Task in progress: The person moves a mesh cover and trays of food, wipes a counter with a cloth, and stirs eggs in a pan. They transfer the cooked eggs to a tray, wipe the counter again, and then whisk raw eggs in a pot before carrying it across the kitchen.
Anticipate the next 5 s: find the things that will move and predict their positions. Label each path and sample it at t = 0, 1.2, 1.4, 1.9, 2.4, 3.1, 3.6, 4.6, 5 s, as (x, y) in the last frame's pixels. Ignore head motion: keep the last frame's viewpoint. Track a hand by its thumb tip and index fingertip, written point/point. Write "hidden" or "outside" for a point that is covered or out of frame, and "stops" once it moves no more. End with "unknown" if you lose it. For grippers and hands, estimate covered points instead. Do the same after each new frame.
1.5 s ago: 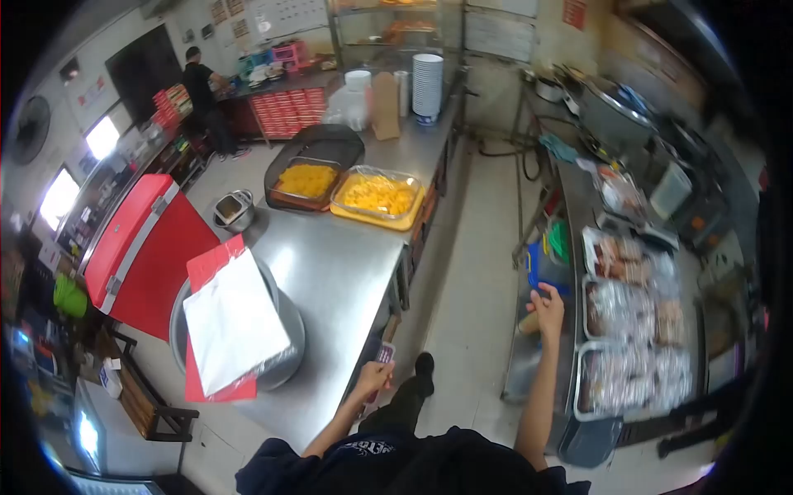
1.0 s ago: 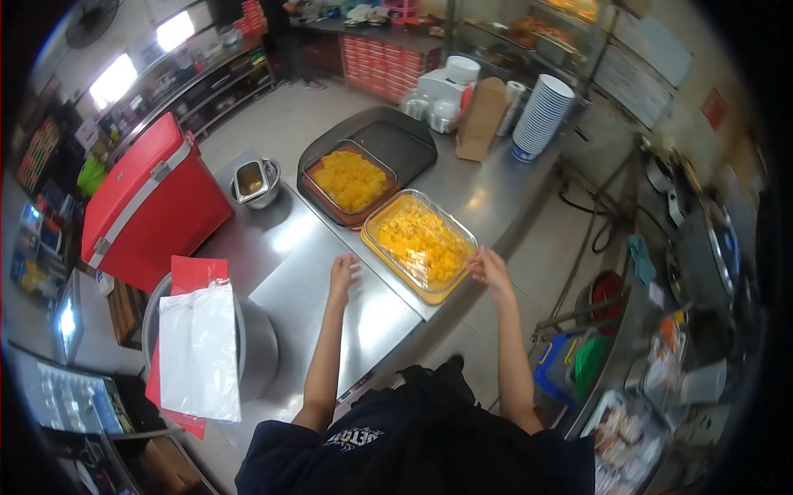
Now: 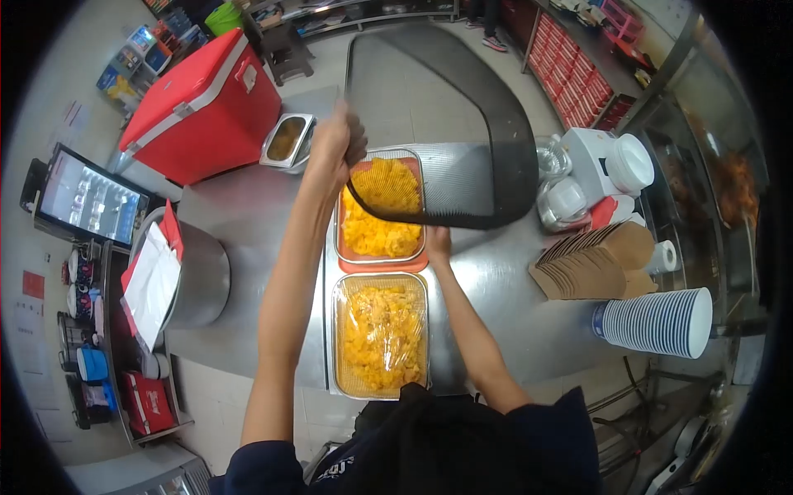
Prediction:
black mesh food cover: (440, 130) (313, 78) (286, 71) (231, 55) (239, 65) (366, 96) (426, 193) hidden hidden
plastic-wrapped egg basket on yellow tray: (382, 334) (377, 316) (376, 313) (371, 231) (374, 208) stops
egg basket on orange tray: (382, 208) (489, 208) (489, 208) (489, 208) (487, 207) (466, 208) stops
teal cloth: outside outside outside outside hidden hidden hidden outside (608, 489)

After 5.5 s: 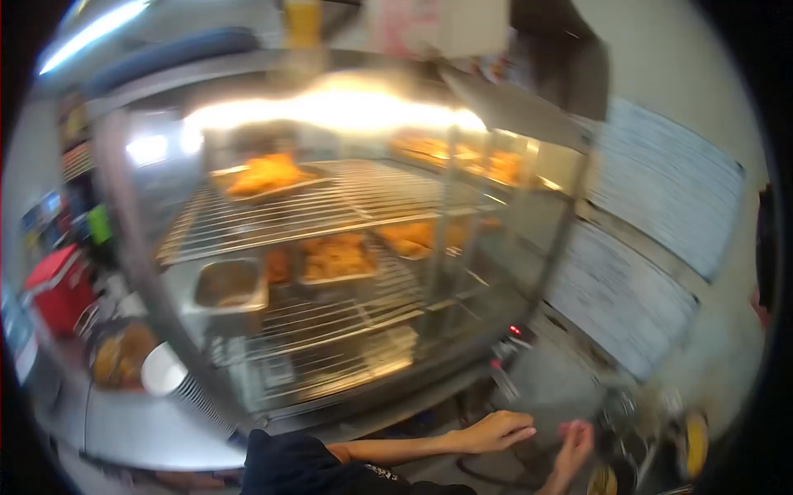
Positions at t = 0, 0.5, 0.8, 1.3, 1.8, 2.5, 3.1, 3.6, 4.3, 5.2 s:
teal cloth: outside (422, 278) hidden hidden hidden hidden hidden hidden hidden hidden
green plastic tray: hidden hidden hidden hidden hidden (135, 436) (147, 433) (143, 432) (98, 421) (105, 424)
blue plastic tray: (174, 59) (196, 63) (219, 52) (214, 53) hidden hidden hidden hidden (144, 426) (144, 426)
wire mesh basket: hidden outside (185, 10) outside (38, 234) (49, 382) (140, 424) (133, 418) (89, 405) (105, 424)
wire mesh basket: hidden outside (185, 4) outside (36, 231) (48, 380) (140, 422) (133, 417) (89, 402) (141, 437)
left hand: (527, 433)/(521, 432) (138, 55)/(133, 32) (137, 63)/(135, 49) (133, 59)/(145, 55) unknown
right hand: (579, 428)/(570, 434) outside outside outside (66, 239)/(75, 224) (61, 402)/(60, 396) (152, 434)/(164, 428) (151, 423)/(155, 422) (105, 410)/(107, 404) (157, 453)/(163, 448)

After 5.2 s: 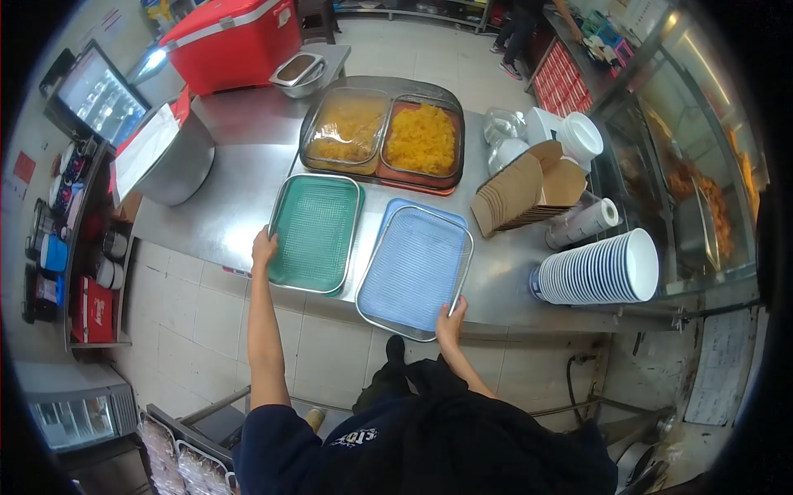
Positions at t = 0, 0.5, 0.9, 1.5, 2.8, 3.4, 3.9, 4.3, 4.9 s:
wire mesh basket: (415, 271) (422, 243) hidden hidden hidden hidden hidden hidden hidden
blue-gray spatula: hidden hidden hidden hidden (659, 486) outside outside outside outside
left hand: (275, 235)/(269, 226) (274, 234)/(264, 222) (544, 332)/(539, 325) (636, 360)/(631, 360) (663, 478)/(659, 479) (663, 479)/(660, 478) (662, 480)/(661, 477) (661, 480)/(660, 478) (663, 483)/(659, 484)
right hand: (448, 304)/(461, 298) (434, 264)/(444, 257) (538, 365)/(533, 369) (667, 454)/(664, 456) (654, 494)/(653, 494) outside outside outside (667, 478)/(664, 480)

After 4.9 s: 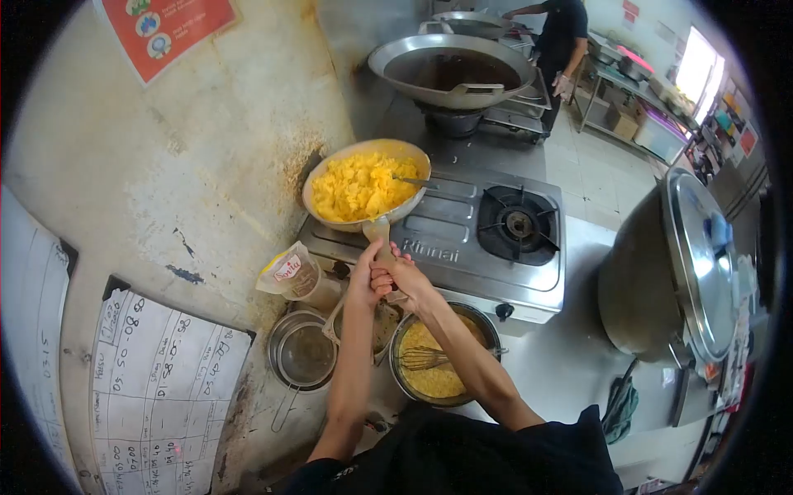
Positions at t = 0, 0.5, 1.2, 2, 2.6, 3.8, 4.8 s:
frying pan with wooden handle: (367, 184) (667, 400) (731, 394) hidden hidden hidden hidden
blue-gray spatula: (415, 182) (700, 440) hidden hidden hidden hidden hidden
batch of scrambled eggs: (363, 186) (670, 489) hidden hidden hidden hidden hidden
left hand: (379, 241)/(395, 251) outside (564, 491)/outside unknown
right hand: (374, 259)/(383, 258) outside (501, 489)/(512, 483) unknown

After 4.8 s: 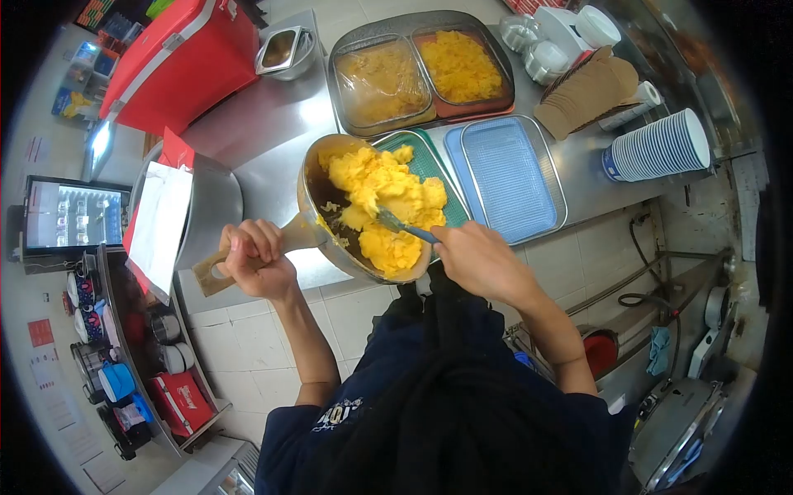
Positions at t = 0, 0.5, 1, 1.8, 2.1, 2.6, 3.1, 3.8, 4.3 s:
frying pan with wooden handle: (367, 208) (379, 206) (393, 206) (398, 217) (385, 220) (364, 221) (345, 227) (330, 235) (315, 230)
blue-gray spatula: (406, 226) (404, 195) (428, 189) (440, 236) (425, 260) (430, 231) (419, 252) (418, 225) (414, 207)
batch of scrambled eggs: (384, 204) (398, 205) (411, 210) (426, 217) (417, 210) (411, 210) (402, 215) stops
left hand: (234, 239)/(249, 253) (255, 223)/(265, 240) (282, 182)/(286, 207) (238, 157)/(248, 199) (210, 168)/(230, 209) (168, 183)/(193, 214) (142, 206)/(166, 230) (119, 244)/(145, 263) (90, 302)/(116, 313)
right hand: (445, 250)/(445, 245) (446, 225)/(443, 218) (454, 211)/(451, 206) (487, 267)/(480, 249) (451, 286)/(446, 269) (466, 258)/(462, 245) (443, 271)/(441, 259) (448, 257)/(443, 244) (435, 238)/(434, 225)

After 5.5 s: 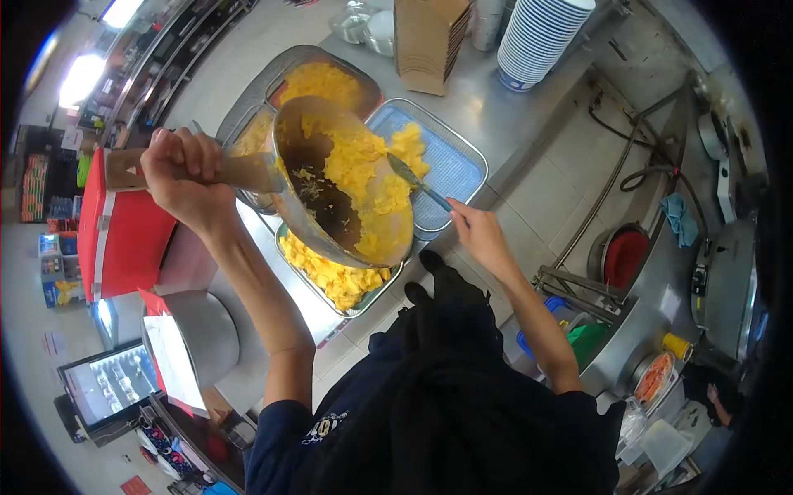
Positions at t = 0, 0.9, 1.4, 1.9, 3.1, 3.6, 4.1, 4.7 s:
frying pan with wooden handle: (343, 182) (362, 166) (352, 165) (355, 164) (339, 161) (356, 178) (323, 180) (370, 197)
blue-gray spatula: (419, 182) (385, 173) (428, 210) (353, 145) (400, 202) (404, 139) (424, 169) (433, 154)
batch of scrambled eggs: (372, 173) (396, 157) (401, 152) (396, 150) (392, 153) (407, 151) (421, 163) (421, 163)
left hand: (161, 134)/(176, 160) (188, 105)/(196, 137) (161, 119)/(171, 142) (147, 157)/(166, 172) (131, 149)/(147, 167) (162, 109)/(170, 136) (114, 153)/(127, 173) (167, 127)/(175, 155)
right hand: (457, 216)/(451, 202) (416, 210)/(414, 197) (469, 226)/(455, 212) (407, 148)/(396, 138) (454, 214)/(440, 203) (453, 165)/(443, 148) (467, 198)/(460, 188) (479, 184)/(473, 169)

